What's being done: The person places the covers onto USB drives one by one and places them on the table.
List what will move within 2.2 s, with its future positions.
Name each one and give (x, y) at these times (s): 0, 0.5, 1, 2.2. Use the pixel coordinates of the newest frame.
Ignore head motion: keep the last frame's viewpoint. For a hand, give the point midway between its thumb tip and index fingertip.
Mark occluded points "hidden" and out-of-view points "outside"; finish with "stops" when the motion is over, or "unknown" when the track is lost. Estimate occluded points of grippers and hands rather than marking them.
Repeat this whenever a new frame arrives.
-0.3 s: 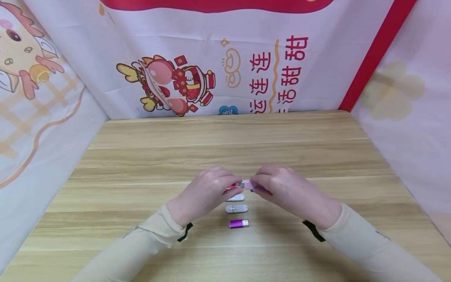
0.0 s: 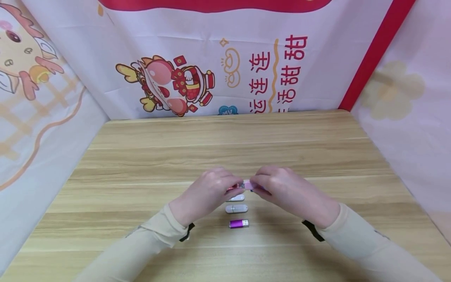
pink USB drive: (248, 185) (251, 186) (255, 186) (266, 199)
clear plastic USB cap: (239, 185) (246, 186) (249, 187) hidden
left hand: (241, 188) (245, 189) (248, 189) (257, 201)
right hand: (250, 188) (252, 189) (255, 190) (263, 203)

